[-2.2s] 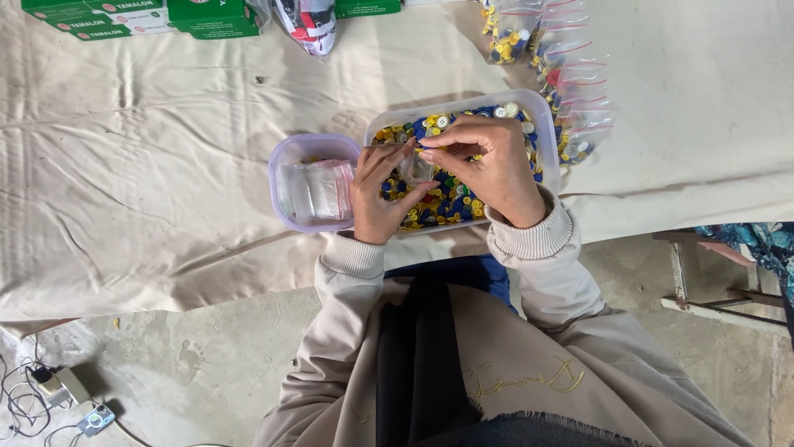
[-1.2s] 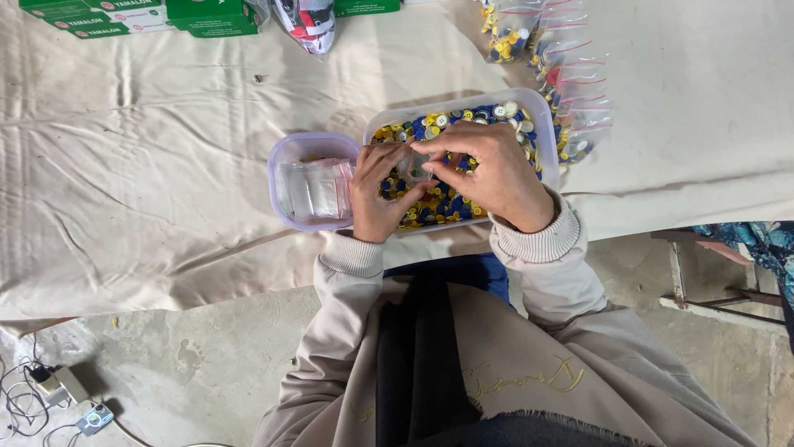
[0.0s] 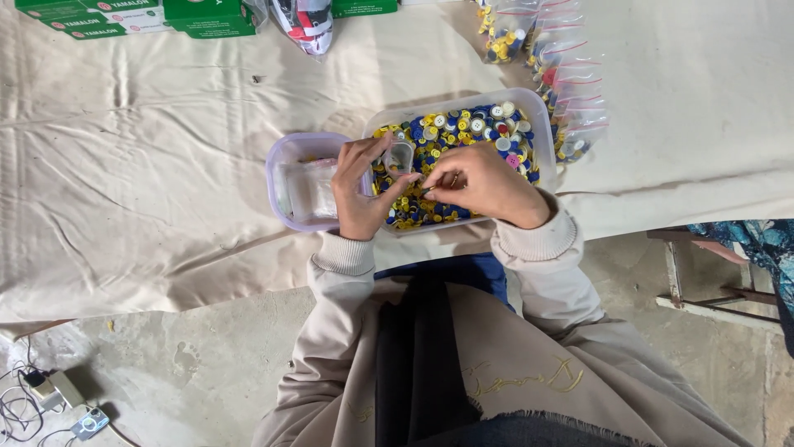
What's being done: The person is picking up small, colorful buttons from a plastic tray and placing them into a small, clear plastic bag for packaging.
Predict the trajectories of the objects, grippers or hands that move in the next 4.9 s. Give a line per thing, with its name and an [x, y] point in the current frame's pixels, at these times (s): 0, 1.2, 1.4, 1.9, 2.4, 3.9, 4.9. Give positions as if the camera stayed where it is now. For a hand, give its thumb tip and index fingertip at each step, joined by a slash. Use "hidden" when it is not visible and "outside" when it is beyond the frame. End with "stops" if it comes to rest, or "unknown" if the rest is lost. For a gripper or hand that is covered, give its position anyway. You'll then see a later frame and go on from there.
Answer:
small clear zip bag: [398, 159] [414, 167] [414, 166] [389, 145] [390, 147] [411, 164] [391, 155]
yellow button: hidden hidden hidden hidden hidden [421, 150] [394, 160]
left hand: [418, 172]/[390, 132] [428, 176]/[411, 146] [425, 174]/[407, 142] [407, 161]/[378, 120] [408, 162]/[380, 123] [425, 174]/[405, 139] [412, 168]/[384, 129]
right hand: [428, 193]/[425, 190] [418, 162]/[416, 149] [421, 152]/[419, 141] [387, 217]/[380, 191] [396, 212]/[398, 208] [421, 155]/[416, 142] [397, 208]/[402, 203]

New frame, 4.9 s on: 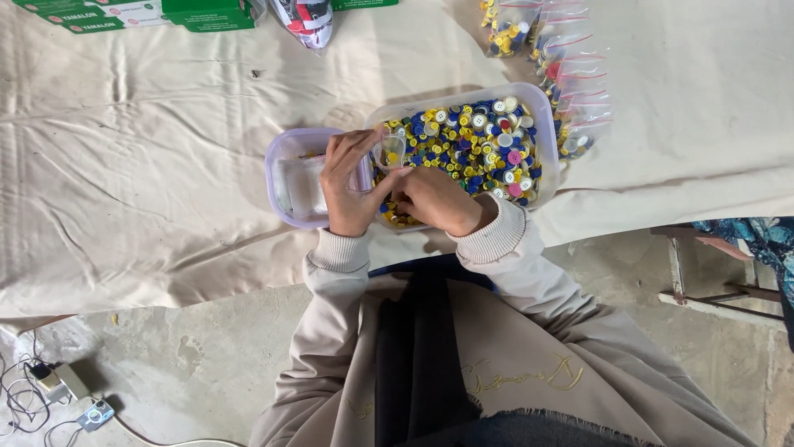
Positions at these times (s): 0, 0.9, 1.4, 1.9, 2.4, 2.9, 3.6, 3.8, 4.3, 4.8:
small clear zip bag: [390, 153] [410, 163] [410, 164] [409, 164] [395, 154] [388, 148] [396, 159] [409, 165] [414, 166] [415, 167]
white button: hidden [424, 158] [420, 151] [417, 153] [394, 161] [386, 158] [395, 164] [406, 170] hidden hidden
yellow button: hidden hidden hidden hidden hidden hidden [420, 182] [449, 158] [430, 158] [432, 154]
left hand: [410, 167]/[382, 127] [425, 175]/[403, 139] [427, 176]/[406, 140] [426, 174]/[405, 139] [414, 167]/[388, 130] [409, 162]/[380, 126] [415, 172]/[390, 133] [424, 177]/[402, 139] [430, 178]/[410, 143] [429, 177]/[411, 143]
right hand: [396, 205]/[401, 200] [426, 162]/[421, 150] [423, 153]/[417, 142] [421, 156]/[417, 148] [421, 154]/[419, 151] [384, 216]/[384, 201] [425, 183]/[420, 179] [445, 165]/[440, 157] [430, 162]/[421, 150] [429, 159]/[421, 149]

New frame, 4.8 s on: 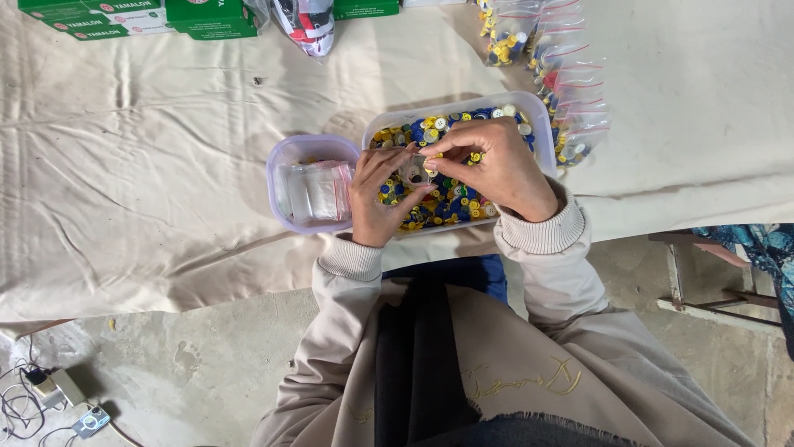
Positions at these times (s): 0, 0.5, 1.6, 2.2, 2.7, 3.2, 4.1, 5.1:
small clear zip bag: [416, 171] [416, 170] [415, 169] [400, 157] [403, 162] [418, 169] [417, 169] [398, 162]
left hand: [430, 181]/[412, 147] [430, 181]/[412, 146] [425, 179]/[407, 144] [418, 170]/[394, 134] [420, 175]/[398, 139] [430, 179]/[411, 145] [430, 179]/[410, 143] [417, 176]/[391, 137]
right hand: [430, 163]/[422, 153] [428, 160]/[422, 148] [423, 149]/[413, 131] [418, 212]/[423, 204] [423, 205]/[421, 198] [431, 165]/[427, 152] [425, 162]/[418, 161] [418, 194]/[423, 192]

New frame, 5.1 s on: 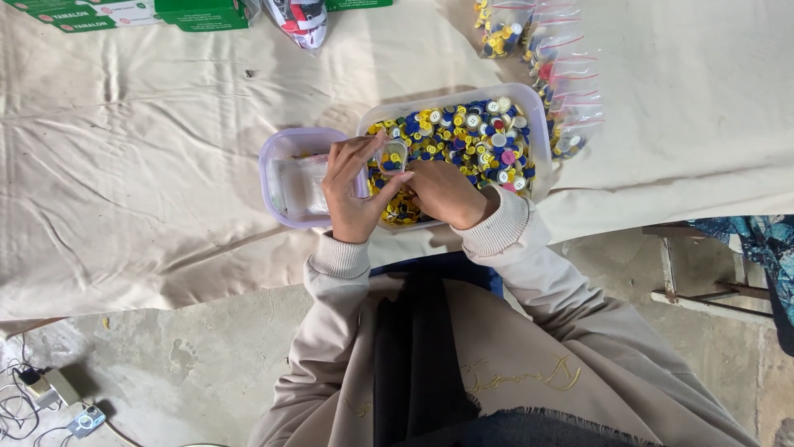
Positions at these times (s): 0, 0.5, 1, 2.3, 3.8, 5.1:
small clear zip bag: [391, 158] [394, 163] [407, 167] [388, 154] [409, 170] [427, 149]
left hand: [411, 171]/[383, 133] [415, 175]/[389, 139] [421, 176]/[399, 141] [408, 168]/[380, 128] [424, 179]/[404, 141] [448, 162]/[444, 146]
right hand: [412, 190]/[417, 188] [420, 172]/[421, 169] [413, 157]/[410, 149] [403, 205]/[400, 196] [414, 162]/[413, 153] [433, 134]/[432, 108]

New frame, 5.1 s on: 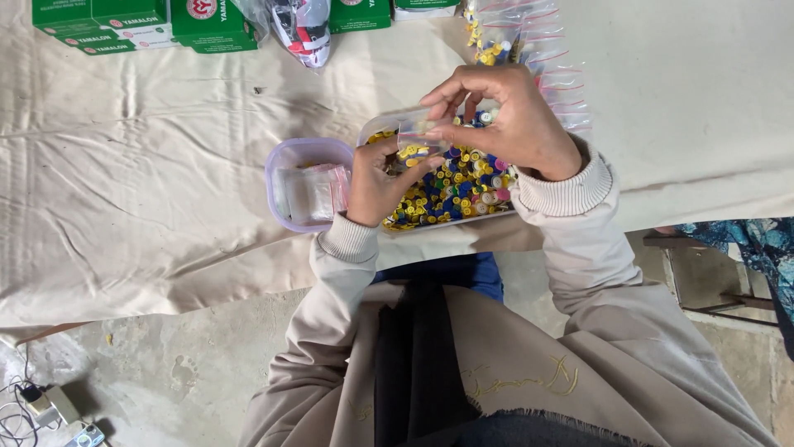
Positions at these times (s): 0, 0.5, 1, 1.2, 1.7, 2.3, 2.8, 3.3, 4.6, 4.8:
small clear zip bag: [419, 140] [440, 123] [494, 45] [497, 58] stops
small clear zip bag: hidden hidden hidden hidden hidden hidden [327, 188] [401, 193] [408, 165] [417, 160]
left hand: [441, 158]/[438, 145] [439, 114]/[418, 96] [350, 139]/[344, 118] [329, 151]/[331, 136] [430, 233]/[438, 218] [363, 199]/[365, 185] [327, 195]/[322, 191] [404, 176]/[397, 177] [406, 165]/[404, 174] [428, 167]/[403, 165]
right hand: [426, 130]/[425, 106] [446, 109]/[449, 105] [504, 21]/[509, 20] [509, 39]/[513, 38] [512, 42]/[516, 38] [504, 38]/[514, 26] [512, 47]/[513, 36] [429, 168]/[423, 152] [419, 150]/[415, 158] [423, 152]/[421, 153]

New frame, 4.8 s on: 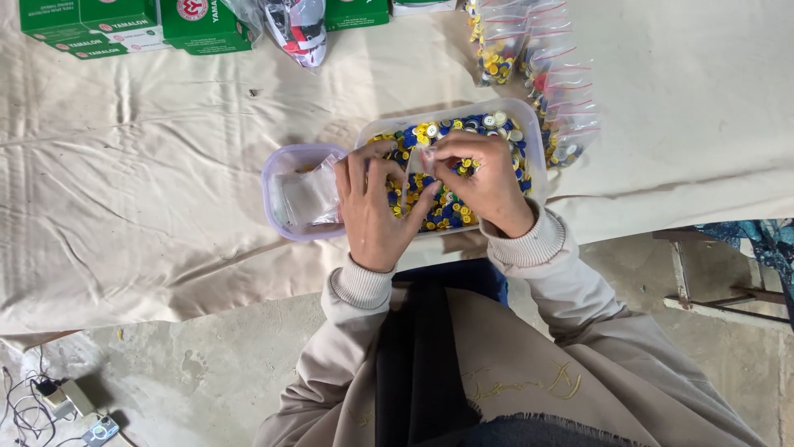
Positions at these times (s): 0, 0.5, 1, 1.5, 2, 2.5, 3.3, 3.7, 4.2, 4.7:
small clear zip bag: [416, 171] [418, 180] [426, 174] [375, 160] [347, 161] [392, 170] [409, 175] [404, 176] [389, 168] [388, 165]
left hand: [427, 178]/[401, 178] [386, 175]/[376, 157] [437, 186]/[427, 161] [387, 167]/[367, 140] [376, 168]/[331, 135] [409, 181]/[381, 151] [418, 185]/[398, 154] [422, 190]/[399, 157] [408, 179]/[378, 148] [411, 179]/[376, 144]
right hand: [422, 162]/[420, 163] [438, 187]/[443, 174] [427, 179]/[443, 170] [422, 166]/[420, 154] [383, 224]/[388, 221] [421, 186]/[420, 183] [416, 168]/[414, 158] [407, 173]/[403, 166] [422, 161]/[419, 154] [406, 222]/[407, 207]

